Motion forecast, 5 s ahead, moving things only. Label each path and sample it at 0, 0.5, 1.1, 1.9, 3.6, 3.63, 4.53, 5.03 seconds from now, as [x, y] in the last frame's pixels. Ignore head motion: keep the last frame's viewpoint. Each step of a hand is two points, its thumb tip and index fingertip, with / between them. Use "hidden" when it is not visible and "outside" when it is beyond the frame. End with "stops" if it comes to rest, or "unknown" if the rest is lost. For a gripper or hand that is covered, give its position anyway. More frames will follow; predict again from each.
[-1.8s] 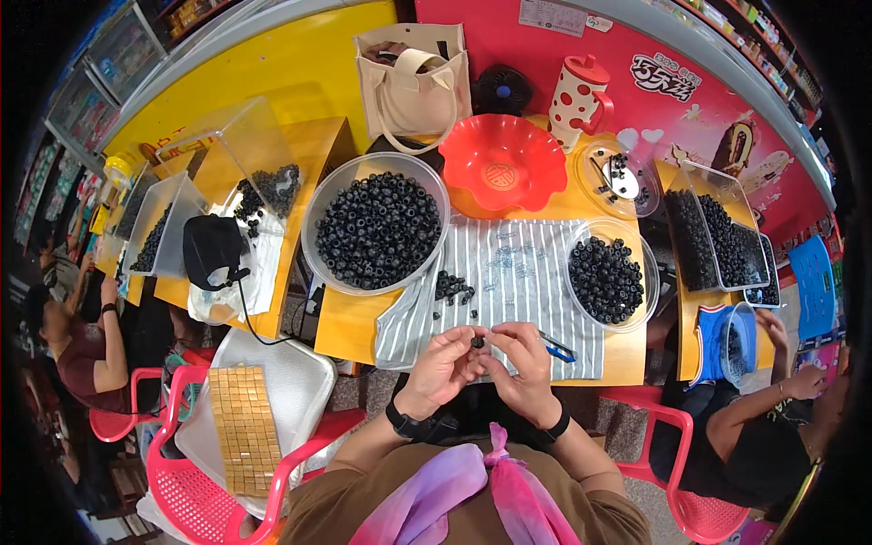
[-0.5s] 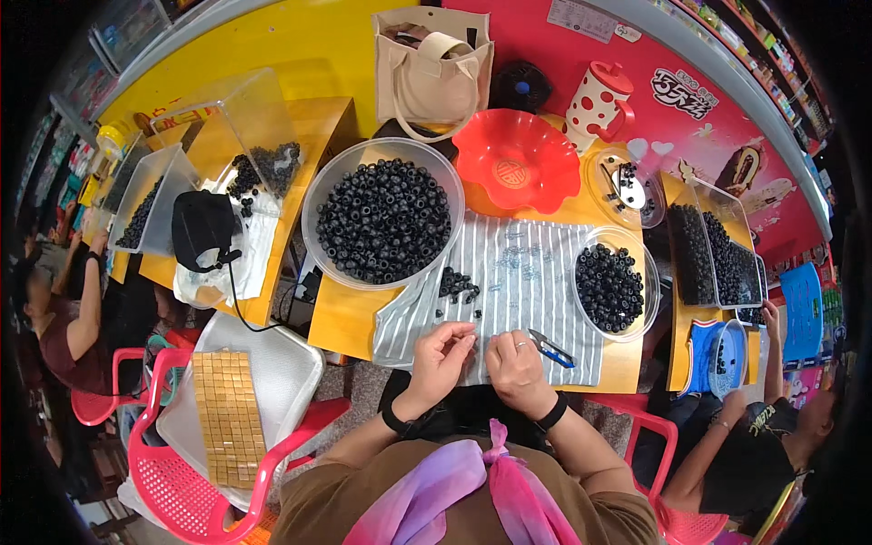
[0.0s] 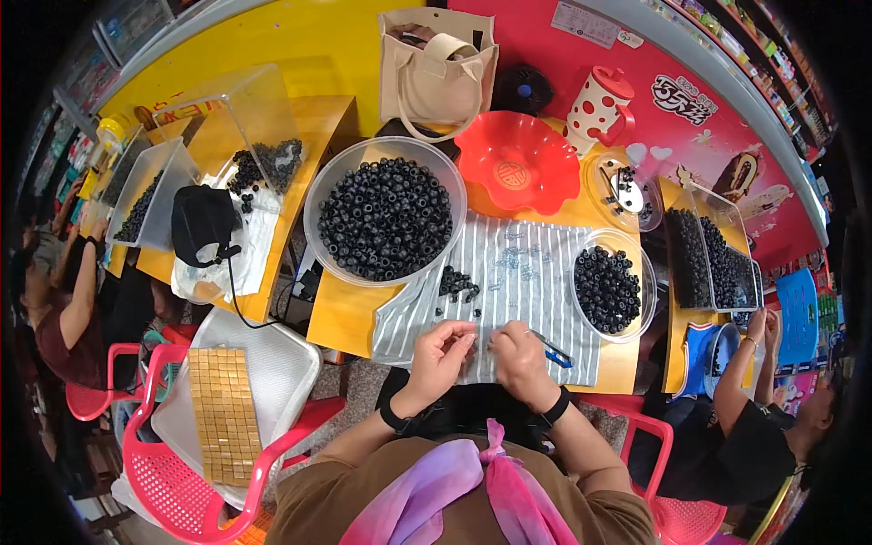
blue thread snips: [555, 352] [555, 352] [555, 352] [555, 352] hidden hidden [504, 348] [499, 345]
small black plastic ring: hidden [495, 360] [498, 355] [501, 345] [490, 336] stops
left hand: [470, 338]/[474, 330] [493, 366]/[503, 339] [499, 368]/[508, 342] [497, 352]/[495, 348] [491, 347]/[489, 337] [491, 346]/[489, 337] [490, 340]/[486, 338] [483, 339]/[482, 337]
right hand: [496, 351]/[498, 345] [502, 359]/[495, 355] [506, 354]/[500, 349] [504, 349]/[505, 345] [529, 340]/[521, 343] [526, 343]/[518, 342] [503, 354]/[500, 348] [501, 352]/[497, 348]

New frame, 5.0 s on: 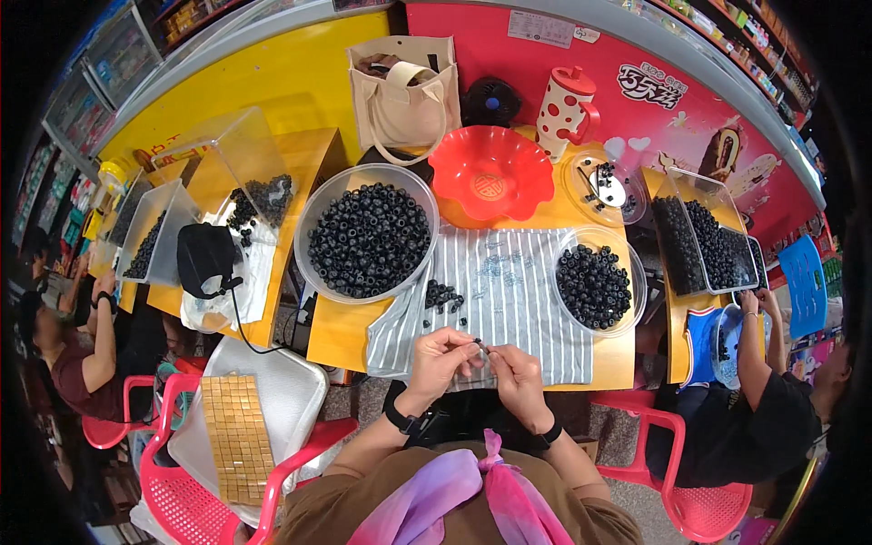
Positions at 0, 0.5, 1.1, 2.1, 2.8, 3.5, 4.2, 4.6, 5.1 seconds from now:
blue thread snips: [486, 349] [500, 343] [515, 337] [537, 346] stops
small black plastic ring: [477, 341] [469, 339] [460, 336] [451, 346] [483, 349] [480, 353] hidden hidden [488, 370]
left hand: [474, 345]/[473, 344] [470, 344]/[468, 346] [448, 336]/[454, 332] [445, 341]/[456, 337] [472, 346]/[483, 339] [474, 353]/[481, 345] [480, 358]/[484, 354] [484, 368]/[490, 363] [481, 361]/[490, 332]
right hand: [493, 357]/[489, 354] [480, 355]/[477, 349] [514, 348]/[518, 342] [490, 333]/[491, 332] [496, 361]/[497, 353] [491, 361]/[495, 356] [498, 363]/[497, 359] [502, 360]/[500, 357] [487, 380]/[487, 355]

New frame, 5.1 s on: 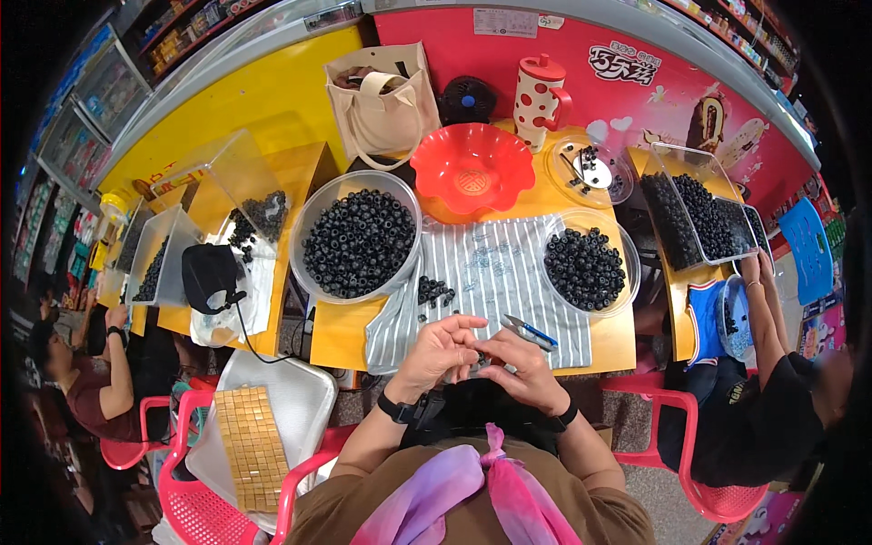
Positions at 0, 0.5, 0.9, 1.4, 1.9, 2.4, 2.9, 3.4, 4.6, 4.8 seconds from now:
handful of black plastic parts: hidden hidden hidden hidden hidden hidden hidden hidden [372, 230] [392, 217]
left hand: [476, 352]/[484, 323] [487, 387]/[500, 365] [458, 339]/[462, 327] [462, 338]/[465, 332] [460, 341]/[463, 340] [420, 339]/[416, 326] [343, 288]/[328, 261] [360, 297]/[311, 257] [353, 294]/[316, 269] [346, 289]/[315, 267]
right hand: [483, 370]/[480, 345] [490, 400]/[491, 386] [598, 290]/[607, 277] [522, 323]/[524, 310] [465, 317]/[470, 310] [488, 308]/[485, 293] [376, 243]/[381, 230] [354, 250]/[382, 235] [366, 198]/[372, 199] [388, 180]/[392, 181]

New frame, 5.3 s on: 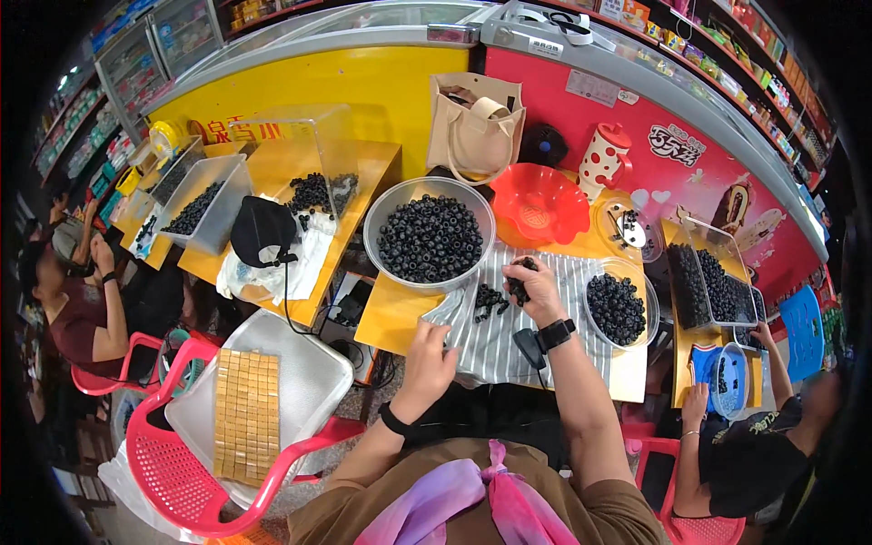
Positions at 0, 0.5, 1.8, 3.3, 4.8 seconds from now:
handful of black plastic parts: [520, 281] [501, 282] [492, 287] stops
left hand: [452, 346]/[448, 334] [442, 343]/[441, 340] [453, 339]/[452, 334] [465, 321]/[471, 306] [496, 353]/[496, 348]
right hand: [506, 268]/[516, 265] [497, 263]/[501, 255] [499, 268]/[500, 254] [523, 330]/[524, 321] [517, 345]/[519, 342]

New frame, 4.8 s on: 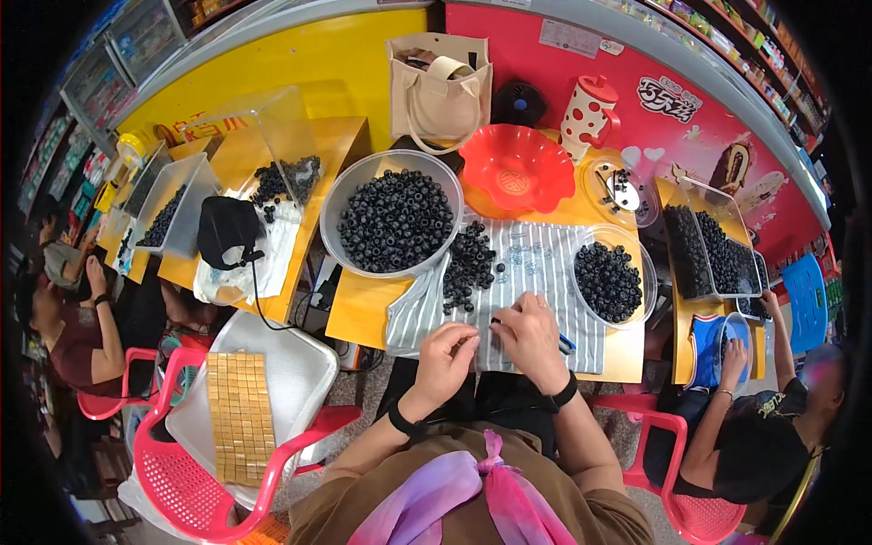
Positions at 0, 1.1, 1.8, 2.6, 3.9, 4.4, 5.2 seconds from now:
small black plastic ring: hidden [490, 327] [491, 336] [493, 349] [500, 368] [483, 340] [492, 342]
tiny black plastic insert: hidden [521, 332] [521, 332] [521, 332] [521, 332] [521, 332] [499, 342]
left hand: [475, 339]/[475, 333] [495, 332]/[496, 318] [497, 321]/[501, 309] [491, 355]/[495, 341] [491, 367]/[492, 362] [477, 331]/[486, 334] [481, 335]/[490, 337]
right hand: [498, 328]/[501, 324] [538, 318]/[539, 303] [530, 295]/[533, 287] [518, 351]/[522, 349] [505, 372]/[510, 371] [531, 334]/[534, 329] [502, 344]/[502, 342]

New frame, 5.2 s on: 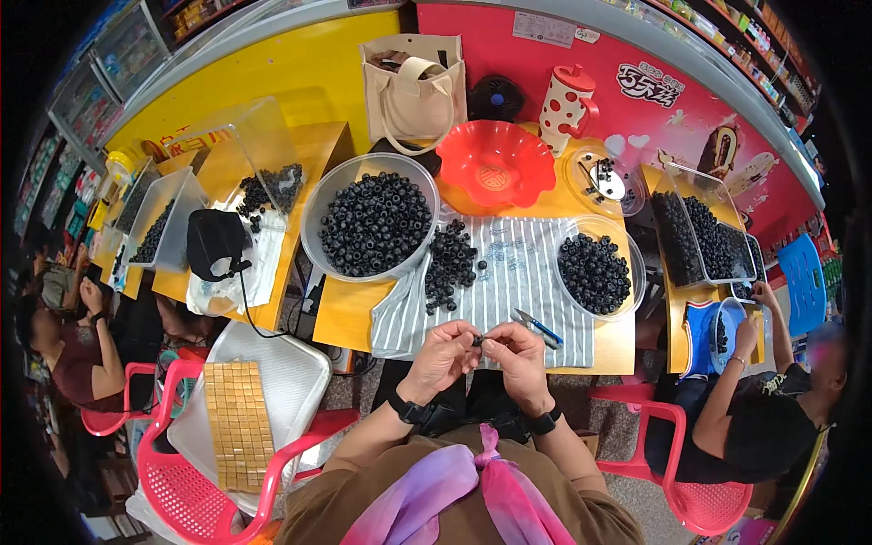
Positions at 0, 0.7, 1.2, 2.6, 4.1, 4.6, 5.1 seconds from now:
small black plastic ring: [477, 341] [482, 346] [482, 348] [490, 336] [552, 343] hidden hidden
left hand: [466, 334]/[475, 336] [472, 346]/[483, 337] [475, 348]/[482, 341] [477, 340]/[478, 333] [499, 336]/[505, 344] [471, 322]/[475, 328] [462, 327]/[465, 331]
right hand: [487, 343]/[488, 340] [489, 354]/[493, 352] [490, 355]/[495, 353] [501, 346]/[498, 338] [536, 355]/[559, 339] [576, 315]/[584, 308] [555, 291]/[562, 278]

